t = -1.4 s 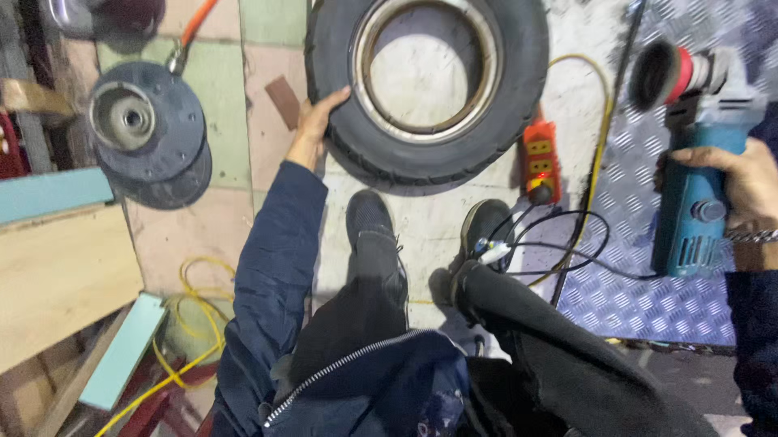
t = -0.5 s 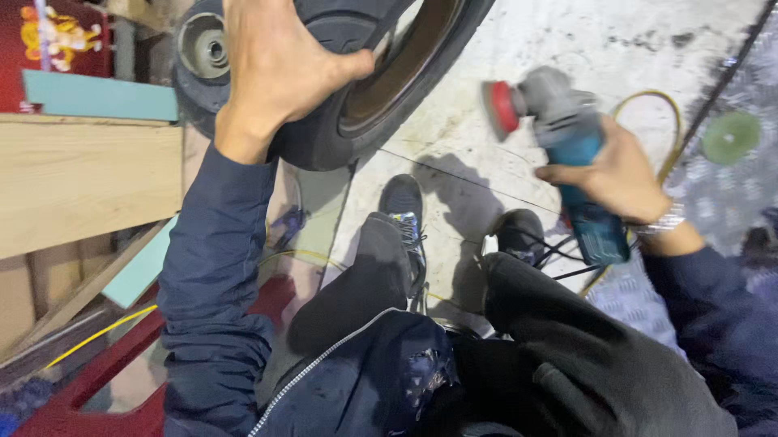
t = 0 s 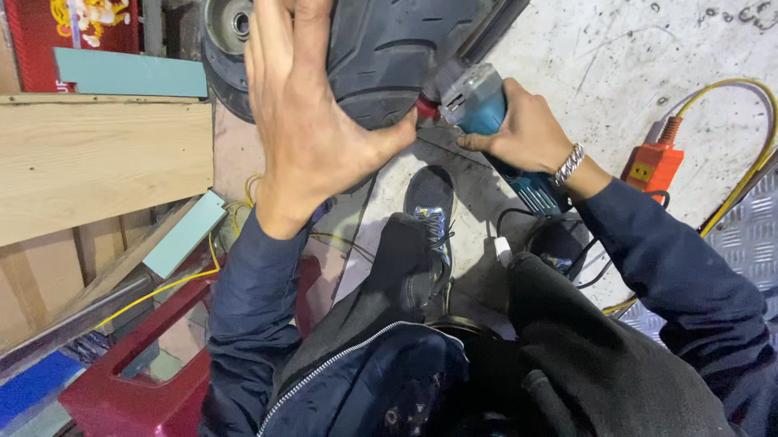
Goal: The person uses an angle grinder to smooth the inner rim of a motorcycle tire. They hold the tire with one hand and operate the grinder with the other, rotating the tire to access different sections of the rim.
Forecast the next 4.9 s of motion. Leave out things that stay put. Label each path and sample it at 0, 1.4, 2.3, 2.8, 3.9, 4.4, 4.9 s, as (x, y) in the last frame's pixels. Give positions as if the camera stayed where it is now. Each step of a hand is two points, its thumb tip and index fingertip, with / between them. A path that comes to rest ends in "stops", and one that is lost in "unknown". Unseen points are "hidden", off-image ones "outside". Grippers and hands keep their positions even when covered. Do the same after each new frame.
black motorcycle tire with metal rim: (389, 55) (411, 63) (439, 62) (431, 62) (459, 58) (463, 57) (473, 56)
teal angle grinder with red cup brush: (498, 127) (502, 84) (471, 112) (480, 114) (502, 94) (499, 104) (494, 103)
left hand: (430, 99)/outside (411, 123)/outside (420, 129)/outside (407, 128)/outside (424, 140)/(347, 6) (422, 138)/(353, 4) (427, 145)/(358, 13)
right hand: (458, 141)/(496, 112) (467, 98)/(518, 69) (441, 136)/(477, 98) (452, 136)/(493, 110) (480, 112)/(521, 86) (471, 125)/(518, 80) (465, 121)/(502, 67)

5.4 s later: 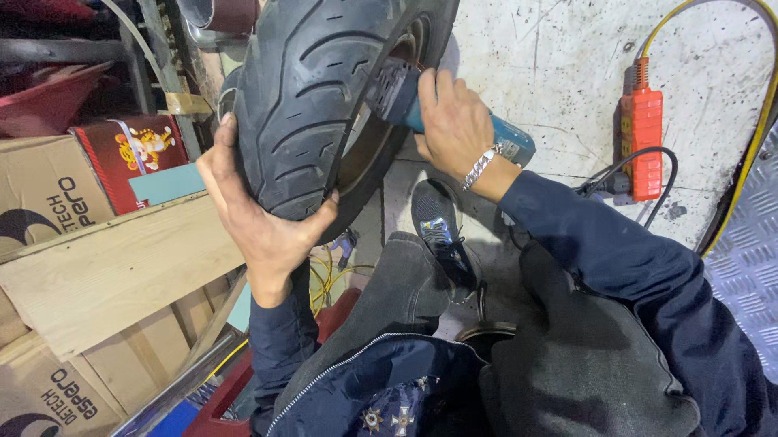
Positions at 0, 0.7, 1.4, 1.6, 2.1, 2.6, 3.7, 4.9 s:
black motorcycle tire with metal rim: (338, 107) (334, 107) (323, 124) (319, 124) (310, 128) (300, 140) (266, 154) (287, 157)
teal angle grinder with red cup brush: (440, 115) (454, 113) (429, 124) (406, 149) (416, 122) (424, 127) (430, 172) (401, 167)
left hand: (333, 188)/(226, 121) (329, 189)/(220, 121) (327, 191)/(214, 130) (321, 200)/(214, 146) (310, 206)/(203, 158) (306, 209)/(197, 167) (274, 211)/(146, 174) (301, 223)/(198, 190)
right hand: (419, 136)/(429, 77) (439, 142)/(449, 89) (416, 152)/(438, 110) (400, 177)/(417, 140) (402, 145)/(426, 96) (406, 151)/(435, 115) (413, 201)/(442, 158) (395, 185)/(406, 152)

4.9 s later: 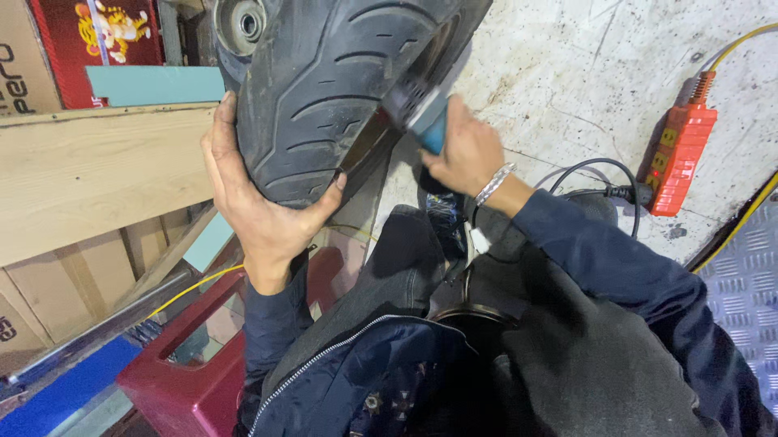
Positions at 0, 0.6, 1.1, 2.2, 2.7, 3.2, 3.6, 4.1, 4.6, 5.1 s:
black motorcycle tire with metal rim: (346, 87) (358, 84) (356, 91) (328, 97) (333, 101) (334, 102) (328, 110) (326, 118) (322, 125) (329, 126)
teal angle grinder with red cup brush: (435, 131) (439, 115) (437, 107) (448, 121) (433, 117) (420, 156) (434, 133) (416, 157) (407, 169) (450, 155)
left hand: (341, 172)/(228, 102) (345, 177)/(234, 107) (335, 171)/(221, 108) (307, 171)/(194, 126) (322, 181)/(207, 134) (330, 181)/(213, 134) (319, 183)/(206, 139) (310, 194)/(204, 155) (303, 205)/(200, 167) (330, 152)/(215, 36)
right hand: (422, 150)/(446, 117) (415, 130)/(450, 85) (412, 128)/(455, 90) (425, 138)/(467, 111) (414, 134)/(446, 103) (390, 170)/(425, 138) (405, 143)/(445, 113) (383, 168)/(415, 134) (379, 183)/(407, 152) (426, 183)/(458, 136)

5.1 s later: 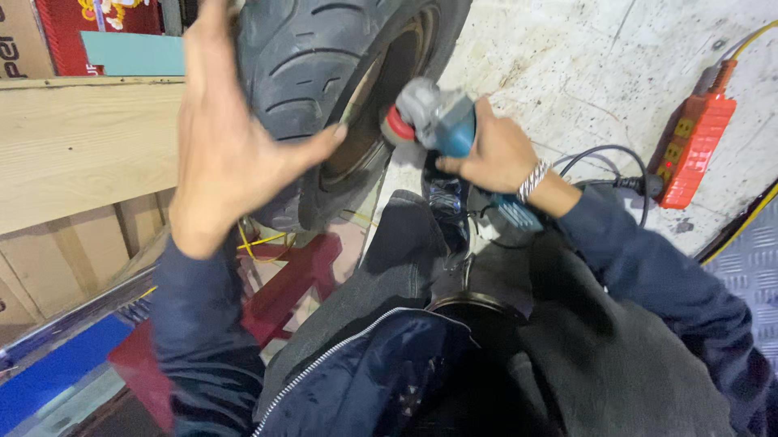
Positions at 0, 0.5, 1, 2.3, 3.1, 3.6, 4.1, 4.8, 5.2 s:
black motorcycle tire with metal rim: (340, 97) (360, 43) (341, 67) (353, 76) (342, 88) (343, 89) (336, 89) (340, 84) (341, 78)
teal angle grinder with red cup brush: (459, 140) (493, 154) (465, 138) (430, 150) (442, 120) (426, 149) (439, 141) (430, 105) (434, 113)
left hand: (339, 126)/outside (323, 84)/outside (332, 123)/(208, 26) (357, 167)/(239, 95) (336, 168)/(222, 111) (333, 168)/(221, 114) (321, 168)/(207, 116) (326, 171)/(212, 120) (327, 170)/(212, 117)
right hand: (433, 167)/(468, 119) (465, 178)/(510, 131) (437, 159)/(485, 127) (404, 171)/(435, 123) (417, 136)/(458, 96) (400, 170)/(434, 135) (422, 164)/(453, 125) (412, 127)/(447, 90) (419, 139)/(443, 101)

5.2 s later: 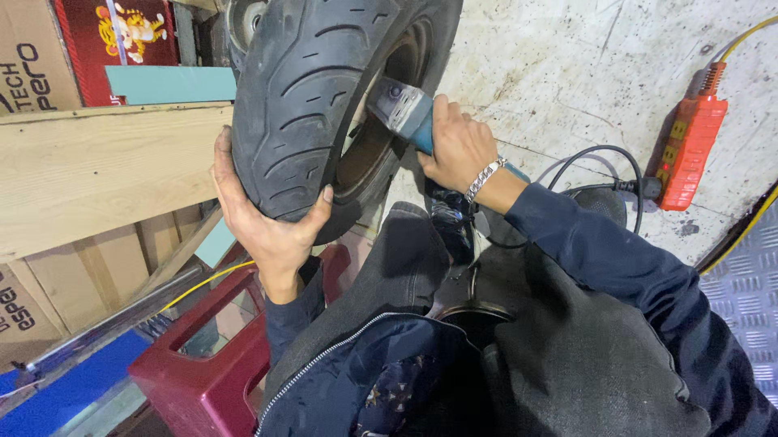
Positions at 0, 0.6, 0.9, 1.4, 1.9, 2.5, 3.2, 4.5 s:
black motorcycle tire with metal rim: (338, 100) (334, 114) (333, 119) (325, 126) (341, 121) (333, 90) (336, 88) (339, 101)
teal angle grinder with red cup brush: (432, 127) (422, 137) (419, 157) (437, 134) (474, 161) (469, 150) (440, 126) (430, 131)
left hand: (328, 185)/(221, 140) (330, 188)/(225, 145) (326, 191)/(223, 151) (318, 202)/(217, 165) (391, 66)/(321, 54) (343, 161)/(218, 75) (345, 167)/(231, 99) (335, 179)/(226, 132)
right hand: (418, 152)/(440, 116) (412, 160)/(435, 120) (395, 176)/(425, 134) (419, 155)/(451, 114) (456, 186)/(492, 144) (443, 176)/(484, 133) (421, 146)/(455, 108) (417, 153)/(439, 111)

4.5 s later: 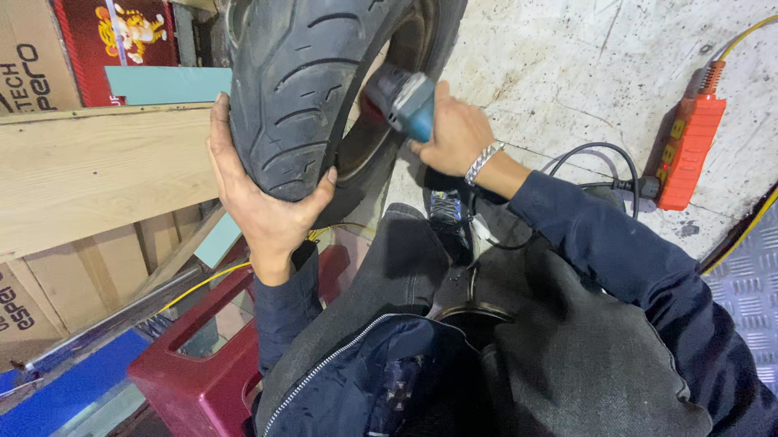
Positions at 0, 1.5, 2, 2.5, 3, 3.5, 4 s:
black motorcycle tire with metal rim: (340, 87) hidden (321, 126) (331, 127) (332, 141) (327, 148) (339, 142)
teal angle grinder with red cup brush: (425, 124) (461, 52) (443, 135) (444, 161) (429, 151) (436, 121) (439, 130)
right hand: (410, 146)/(436, 105) (442, 101)/(455, 27) (417, 161)/(439, 116) (432, 186)/(438, 139) (412, 172)/(419, 130) (421, 143)/(431, 100) (424, 153)/(438, 108)

